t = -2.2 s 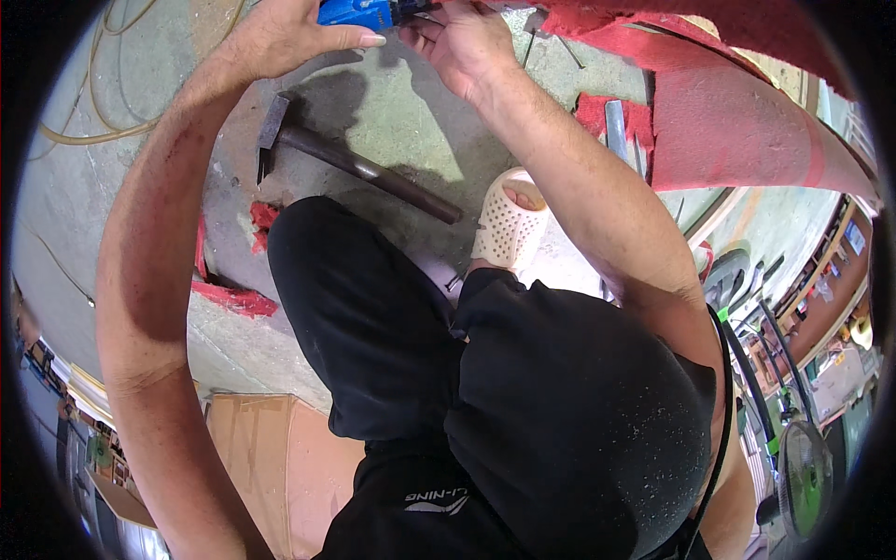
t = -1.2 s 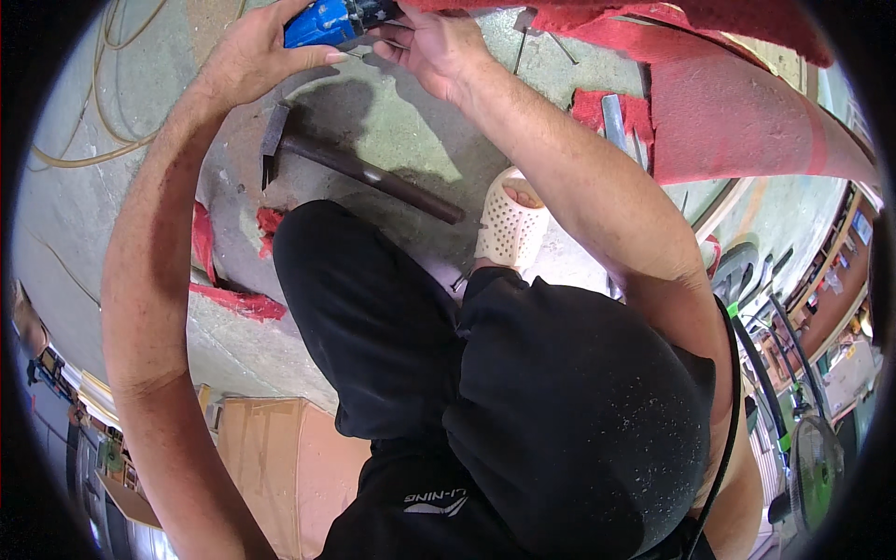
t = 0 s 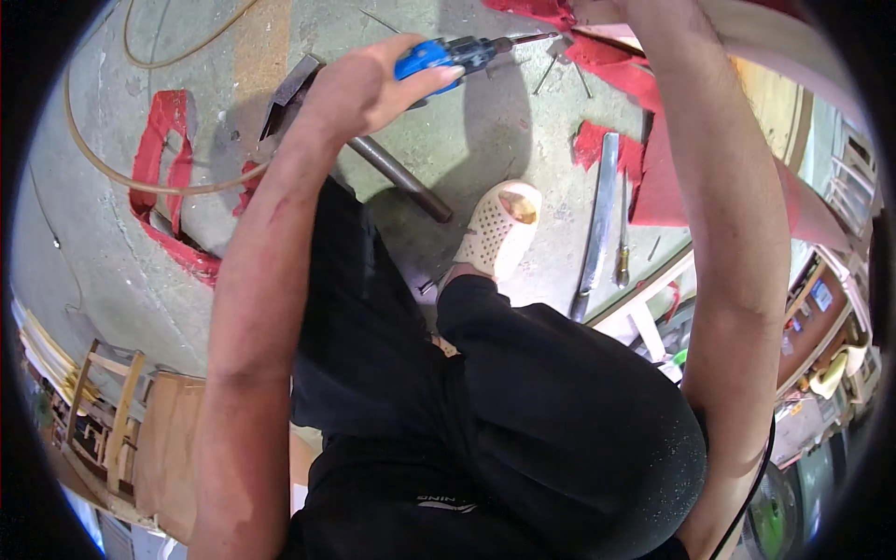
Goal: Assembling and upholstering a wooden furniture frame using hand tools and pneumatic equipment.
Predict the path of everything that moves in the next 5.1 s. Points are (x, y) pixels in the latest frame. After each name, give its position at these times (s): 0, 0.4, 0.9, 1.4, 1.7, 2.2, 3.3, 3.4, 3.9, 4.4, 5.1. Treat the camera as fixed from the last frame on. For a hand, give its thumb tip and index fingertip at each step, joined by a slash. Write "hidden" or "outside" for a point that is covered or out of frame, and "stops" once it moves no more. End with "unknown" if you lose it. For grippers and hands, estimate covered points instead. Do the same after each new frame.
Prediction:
blue pneumatic screwdriver: (424, 64) (454, 40) (439, 34) (437, 35) (438, 37) (436, 38) (434, 41) (433, 40) (434, 41) (426, 39) (427, 39)
dark red fabric flap: hidden (744, 14) outside outside outside outside (688, 21) (690, 26) (679, 36) (666, 49) (663, 35)
left hand: (452, 83)/(419, 50) (484, 55)/(447, 26) (465, 40)/(430, 35) (461, 46)/(427, 39) (463, 48)/(426, 41) (459, 46)/(428, 34) (461, 52)/(436, 35) (459, 52)/(435, 34) (458, 51)/(433, 33) stops
right hand: outside outside outside outside outside (590, 16)/(593, 14) (574, 12)/(575, 11) (577, 10)/(576, 7) (577, 26)/(576, 19) (607, 49)/(601, 33) outside

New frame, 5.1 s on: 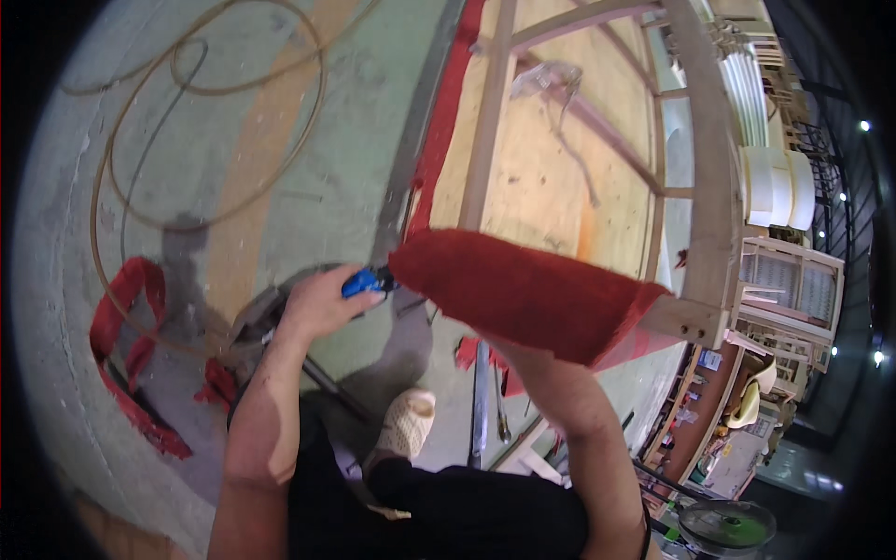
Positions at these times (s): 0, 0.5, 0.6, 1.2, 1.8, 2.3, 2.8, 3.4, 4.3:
blue pneumatic screwdriver: (358, 284) (365, 279) (366, 282) (364, 284) (369, 287) (377, 287) (370, 288) (375, 291) (348, 269)
dark red fabric flap: (521, 291) (571, 219) (568, 222) (576, 217) (542, 250) (558, 235) (574, 224) (583, 228) (542, 270)
left hand: (378, 300)/(362, 273) (386, 298)/(365, 276) (385, 299)/(365, 273) (382, 305)/(362, 277) (385, 307)/(366, 286) (393, 302)/(368, 288) (386, 302)/(363, 287) (388, 302)/(364, 288) (368, 283)/(344, 252)
right hand: (483, 268)/(478, 243) (456, 232)/(454, 218) (452, 237)/(451, 225) (472, 234)/(474, 233) (468, 275)/(463, 257) (448, 224)/(448, 208) (450, 215)/(454, 200) (450, 216)/(458, 199) (469, 282)/(459, 261)

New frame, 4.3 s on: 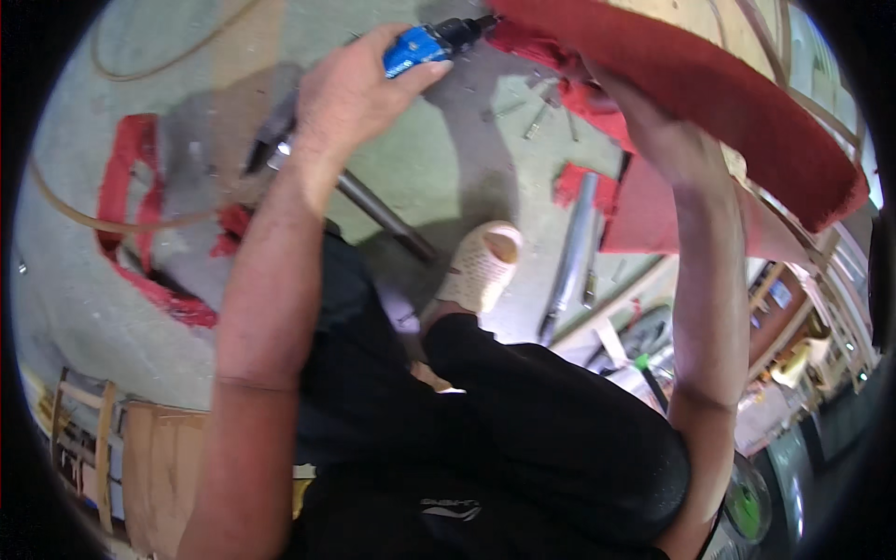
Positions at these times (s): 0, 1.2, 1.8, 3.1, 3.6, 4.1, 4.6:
blue pneumatic screwdriver: (409, 52) (261, 72) stops
long screwdriver with yellow and black handle: (592, 270) (598, 274) (569, 199) (564, 197) (573, 199) (564, 201) (568, 191)
left hand: (439, 70)/(403, 36) (581, 27)/outside outside (567, 115)/(572, 101) (561, 117)/(561, 88) (558, 137)/(550, 97) (564, 129)/(563, 109)
right hand: (594, 78)/(577, 52) (577, 302)/(581, 292) (557, 238)/(543, 231) (547, 228)/(520, 218) (556, 232)/(541, 219) (559, 225)/(527, 224) (571, 212)/(533, 214)

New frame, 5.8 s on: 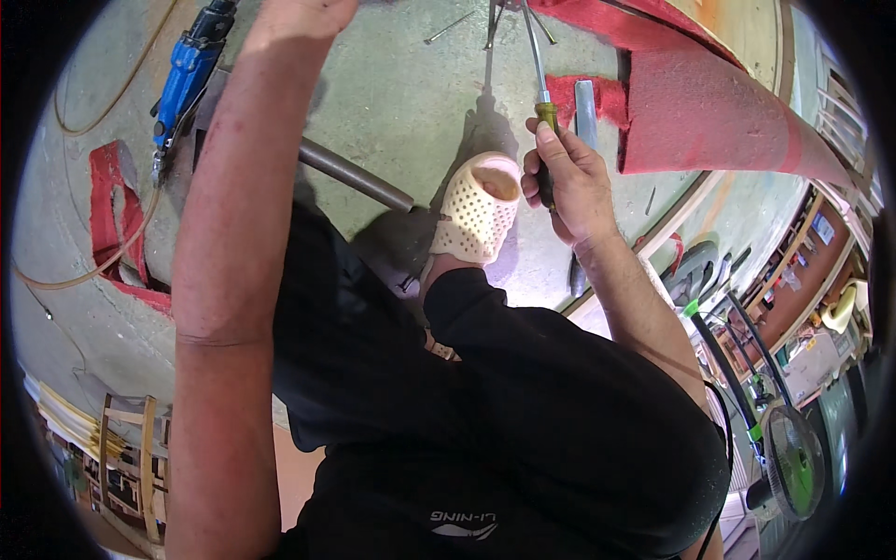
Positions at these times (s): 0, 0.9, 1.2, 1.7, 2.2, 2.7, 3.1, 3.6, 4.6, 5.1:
long screwdriver with yellow and black handle: (545, 98) (547, 104) (554, 112) (542, 89) (556, 111) (547, 104) (544, 128) (545, 118) (519, 107) (517, 44)
left hand: outside outside outside outside outside outside outside outside outside/(531, 7) outside
right hand: (544, 127)/(526, 137) (567, 136)/(529, 138) (566, 145)/(528, 147) (552, 108)/(522, 123) (558, 144)/(530, 150) (554, 129)/(520, 142) (541, 157)/(522, 169) (546, 148)/(516, 157) (525, 137)/(485, 142) (520, 73)/(471, 90)

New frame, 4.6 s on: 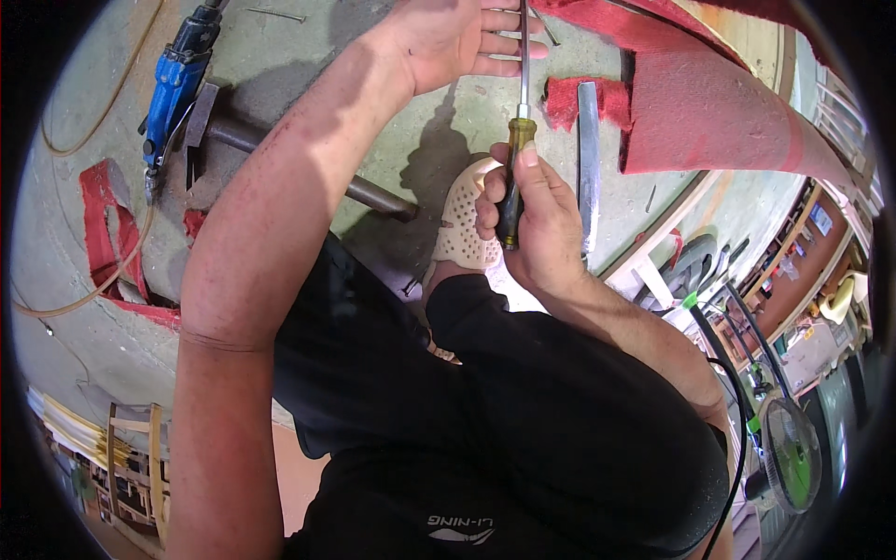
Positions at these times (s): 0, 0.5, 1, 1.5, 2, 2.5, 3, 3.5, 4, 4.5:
long screwdriver with yellow and black handle: (524, 115) (522, 50) (499, 103) (616, 98) (501, 112) (504, 102) (549, 116) (593, 108) (601, 113) (586, 116)
left hand: outside/(534, 7) outside (504, 19)/(505, 15) outside unknown
right hand: (530, 147)/(488, 151) (525, 81)/(473, 98) (478, 154)/(458, 141) (624, 125)/(593, 140) (496, 138)/(478, 134) (503, 130)/(479, 130) (537, 141)/(545, 132) (584, 131)/(607, 106) (593, 144)/(594, 138) (596, 137)/(568, 142)

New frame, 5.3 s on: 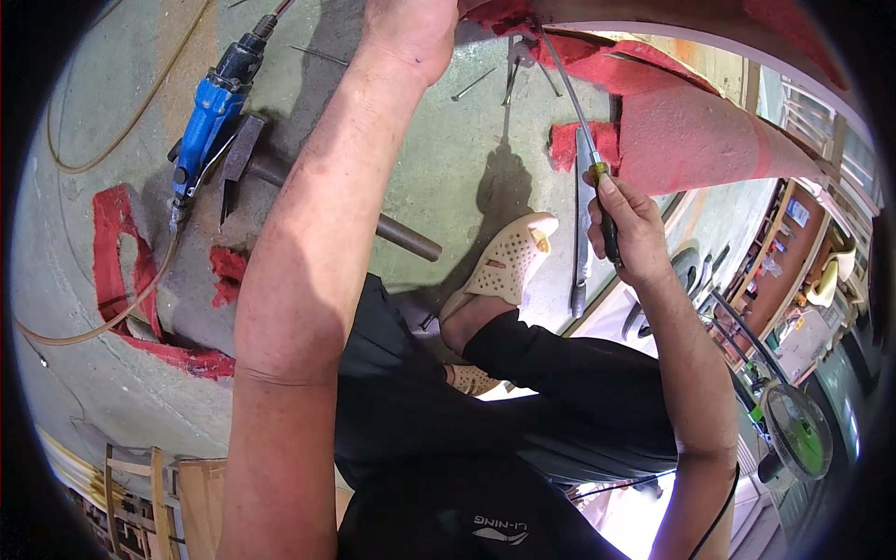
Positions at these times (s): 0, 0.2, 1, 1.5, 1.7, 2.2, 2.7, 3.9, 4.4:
long screwdriver with yellow and black handle: (596, 160) (594, 139) (603, 156) (597, 156) (594, 148) (591, 149) (582, 154) (520, 134) (568, 101)
left hand: outside outside outside outside outside outside outside (246, 93)/(201, 68) (229, 105)/(209, 88)
right hand: (602, 176)/(584, 185) (611, 161)/(585, 168) (613, 174)/(589, 182) (609, 174)/(585, 181) (603, 166)/(580, 175) (582, 178)/(598, 146) (576, 178)/(583, 133) (529, 159)/(530, 110) outside

